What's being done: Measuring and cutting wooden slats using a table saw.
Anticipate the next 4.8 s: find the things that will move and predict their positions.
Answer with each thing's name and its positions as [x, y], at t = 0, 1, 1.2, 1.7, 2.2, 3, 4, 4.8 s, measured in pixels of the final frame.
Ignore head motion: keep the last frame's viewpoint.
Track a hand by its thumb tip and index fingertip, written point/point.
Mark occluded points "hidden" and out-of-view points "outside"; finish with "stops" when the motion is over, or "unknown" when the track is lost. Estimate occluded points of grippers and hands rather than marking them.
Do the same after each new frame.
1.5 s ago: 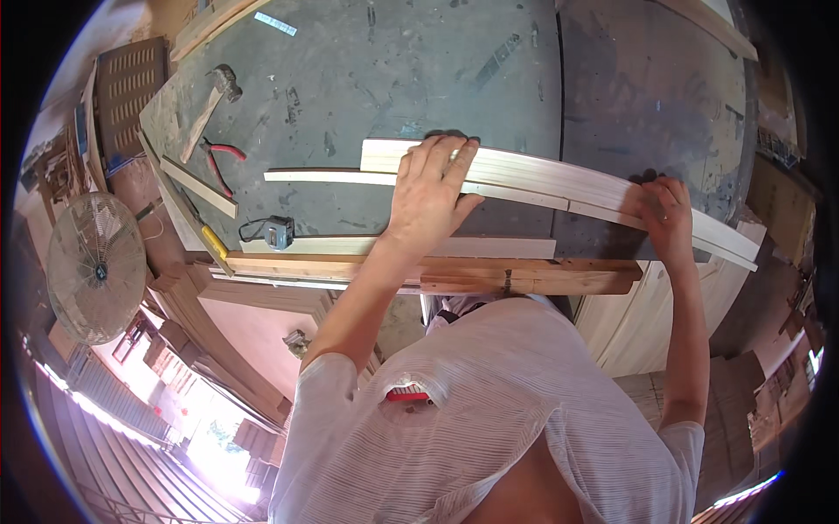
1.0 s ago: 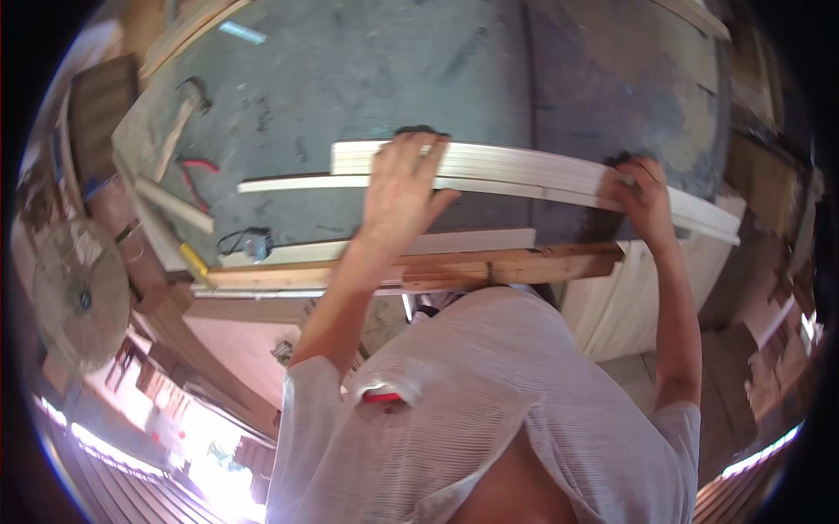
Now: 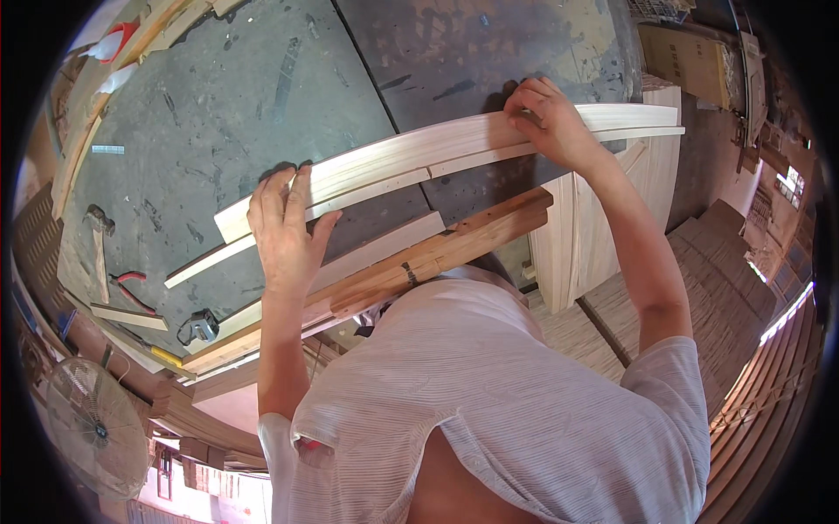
sliding saw table with wooden fence: [295, 131] [295, 131] [295, 131] [295, 131] [295, 131] [295, 131] [295, 131] [277, 113]
left hand: [329, 215]/[309, 168] [332, 214]/[315, 164] [330, 213]/[312, 162] [331, 213]/[313, 162] [330, 215]/[311, 163] [263, 209]/[236, 198] [313, 215]/[303, 175] [319, 203]/[304, 171]
right hand: [517, 119]/[514, 110] [522, 115]/[514, 108] [522, 115]/[513, 108] [523, 114]/[515, 107] [521, 115]/[514, 107] [513, 119]/[515, 109] [506, 156]/[511, 137] [483, 197]/[486, 193]

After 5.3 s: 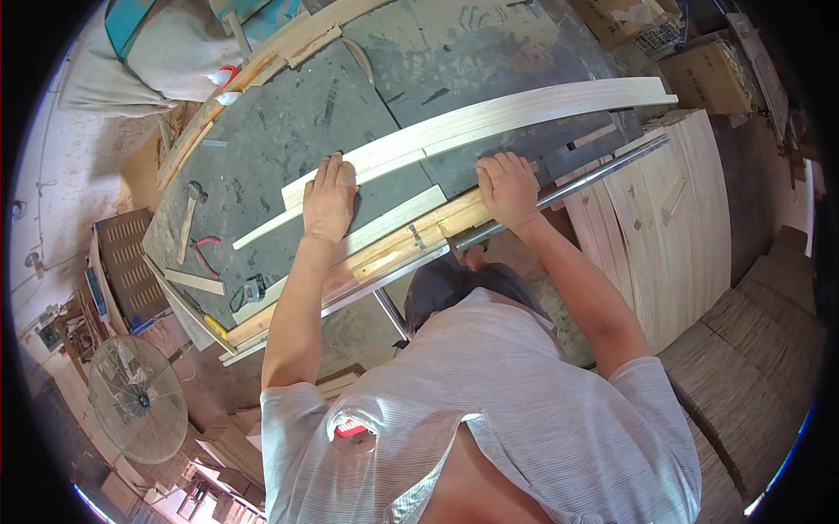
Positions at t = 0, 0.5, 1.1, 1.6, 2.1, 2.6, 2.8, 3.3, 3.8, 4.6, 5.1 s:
long pale wooden slat: [452, 126] [456, 126] [456, 123] [541, 103] stops
short pale wooden slat: hidden hidden hidden [357, 150] [358, 156] [356, 169] [359, 170] [358, 177] [346, 176] [360, 194] [397, 227]
sliding saw table with wooden fence: [330, 138] [332, 136] [328, 137] [322, 128] [330, 134] [339, 144] [341, 145] [345, 152] [347, 156] [329, 155] [329, 155]
left hand: [355, 188]/[348, 162] [360, 184]/[350, 157] [357, 181]/[346, 155] [353, 175]/[345, 150] [359, 181]/[348, 154] [362, 189]/[352, 159] [365, 190]/[352, 159] [354, 174]/[348, 164] [330, 169]/[333, 161] [336, 201]/[337, 190] [326, 288]/[319, 271]
right hand: [481, 171]/[481, 167] [482, 172]/[482, 167] [481, 167]/[481, 162] [479, 162]/[480, 159] [483, 167]/[485, 164] [488, 175]/[489, 170] [490, 178]/[490, 173] [494, 183]/[492, 176] [492, 182]/[491, 176] [421, 171]/[415, 155] [477, 176]/[470, 182]

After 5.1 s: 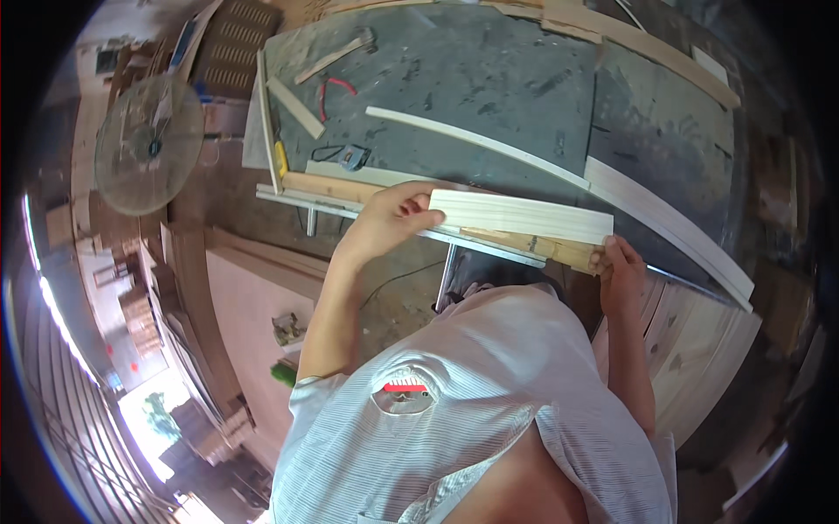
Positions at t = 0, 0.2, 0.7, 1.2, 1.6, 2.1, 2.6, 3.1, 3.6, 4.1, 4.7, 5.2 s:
short pale wooden slat: [522, 216] [512, 189] [494, 174] [489, 173] [489, 173] [489, 183] [451, 154] [478, 165] [490, 163] [502, 160] [500, 165] [509, 169]
tape measure: [354, 157] [354, 157] [363, 163] [514, 276] [592, 289] [614, 325] [603, 303] [600, 289] [605, 288] [608, 288] [609, 270] [610, 267]
left hand: [440, 215]/[441, 195] [386, 194]/[375, 176] [374, 169]/[367, 159] [502, 263]/[517, 255] [477, 207]/[472, 213] [468, 189]/[481, 162] [462, 172]/[468, 152] [503, 197]/[515, 162] [527, 194]/[527, 165] [541, 194]/[544, 170] [519, 171]/[517, 150] [517, 163]/[516, 145]
right hand: [608, 236]/[598, 235] [590, 233]/[581, 234] [559, 224]/[562, 226] [500, 295]/[508, 240] [582, 294]/[583, 289] [605, 314]/[602, 318] [597, 291]/[589, 300] [593, 279]/[585, 285] [600, 279]/[598, 276] [604, 277]/[603, 273] [601, 262]/[603, 259] [595, 255]/[606, 258]

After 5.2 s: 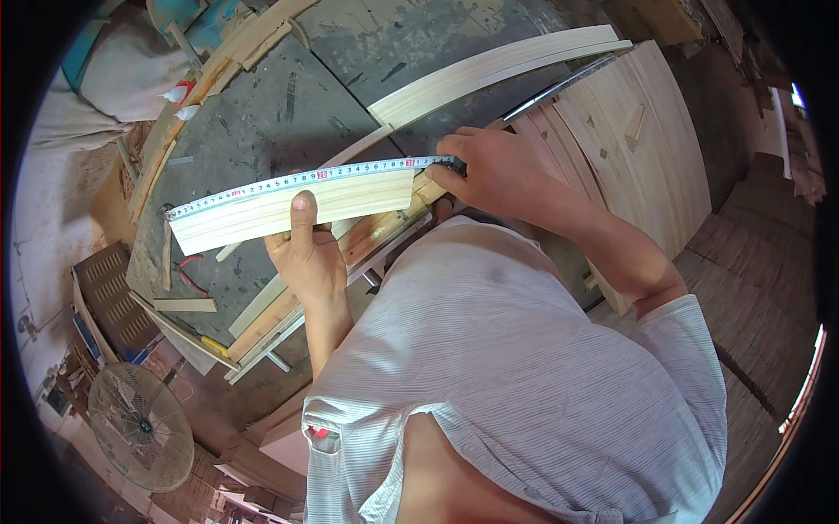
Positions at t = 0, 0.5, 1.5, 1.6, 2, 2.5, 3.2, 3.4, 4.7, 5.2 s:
tape measure: [454, 166] [454, 165] [450, 167] [468, 166] [482, 195] [482, 198] [470, 194] [484, 196] [463, 191] [462, 191]
left hand: [299, 196]/[289, 184] [300, 197]/[291, 185] [306, 202]/[298, 186] [319, 202]/[309, 182] [328, 206]/[320, 191] [323, 200]/[322, 185] [307, 207]/[318, 192] [329, 201]/[327, 184] [294, 207]/[297, 186] [296, 207]/[298, 186]
right hand: [436, 172]/[451, 161] [433, 172]/[455, 160] [434, 174]/[454, 172] [441, 174]/[457, 182] [462, 205]/[478, 213] [459, 208]/[475, 215] [455, 210]/[473, 213] [464, 210]/[484, 216] [445, 204]/[464, 198] [445, 206]/[466, 199]

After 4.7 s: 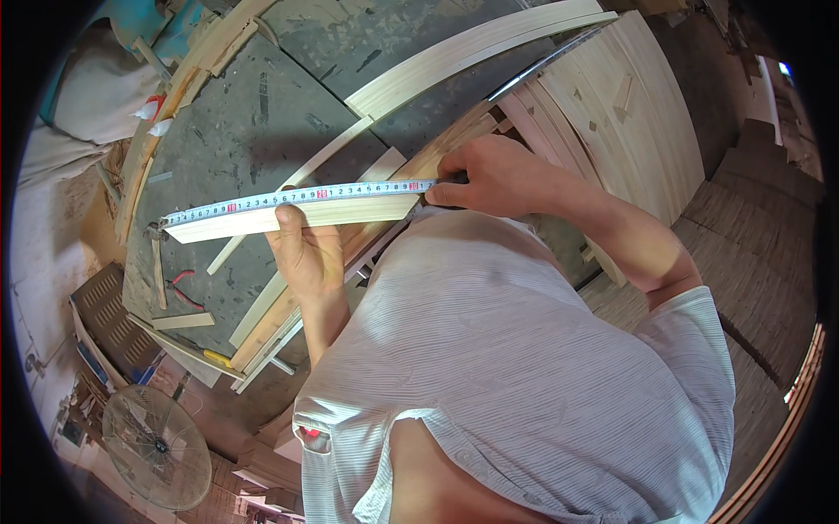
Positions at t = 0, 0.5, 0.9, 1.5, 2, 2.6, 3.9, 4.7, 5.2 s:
short pale wooden slat: [291, 217] [291, 218] [292, 218] [293, 216] [294, 213] [295, 213] [285, 264] [275, 319] [315, 316]
tape measure: [452, 181] [452, 181] [451, 181] [452, 178] [451, 177] [450, 178] [383, 201] [278, 252] [276, 264]
left hand: [277, 217]/[278, 193] [280, 216]/[279, 193] [278, 218]/[279, 193] [284, 211]/[278, 195] [284, 207]/[280, 192] [285, 206]/[279, 192] [268, 260]/[265, 248] [276, 326]/[256, 305] [297, 340]/[281, 324]
right hand: [435, 197]/[455, 188] [435, 199]/[456, 188] [434, 199]/[455, 189] [437, 193]/[458, 188] [434, 194]/[455, 187] [433, 195]/[454, 186] [382, 219]/[382, 195] [289, 262]/[270, 251] [350, 276]/[344, 273]

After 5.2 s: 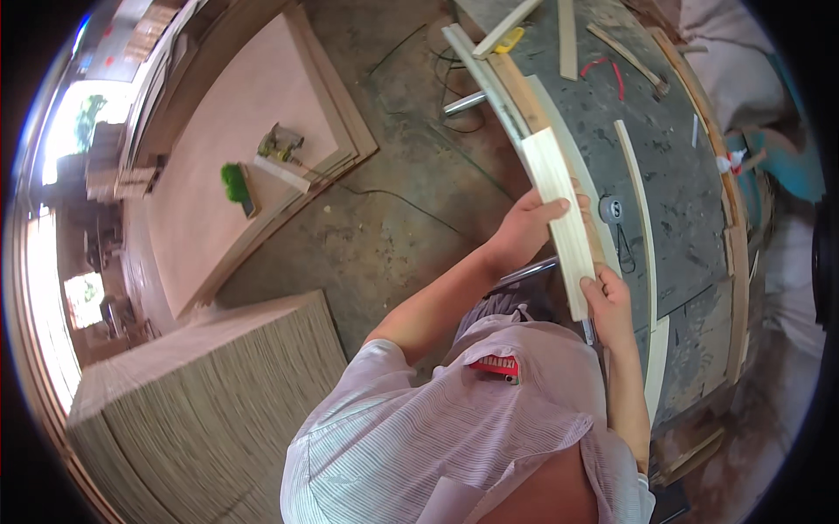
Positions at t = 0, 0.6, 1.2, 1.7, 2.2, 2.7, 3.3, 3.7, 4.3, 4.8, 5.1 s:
short pale wooden slat: [564, 223] [433, 282] [399, 258] [372, 253] [399, 249] [587, 280] [664, 240] [690, 212] [679, 203] stops
wooden planter box with artificial grass: [239, 189] [239, 189] [239, 189] [248, 190] [331, 158] [513, 132] [689, 158] [709, 176] [690, 183] stops
left hand: [566, 201]/[576, 184] [419, 258]/[423, 240] [283, 205]/[272, 215] [279, 201]/[282, 206] [316, 207]/[332, 200] [458, 190]/[467, 173] [644, 200]/[625, 182] [673, 222]/[646, 177] [650, 219]/[641, 197] stops
right hand: [584, 281]/[580, 268] [453, 321]/[461, 295] [404, 272]/[413, 271] [375, 263]/[388, 257] [423, 272]/[426, 271] [591, 296]/[596, 283] [687, 246]/[691, 230] [700, 204]/[709, 198] [692, 193]/[686, 189] [691, 198]/[687, 193] [686, 201]/[684, 194]

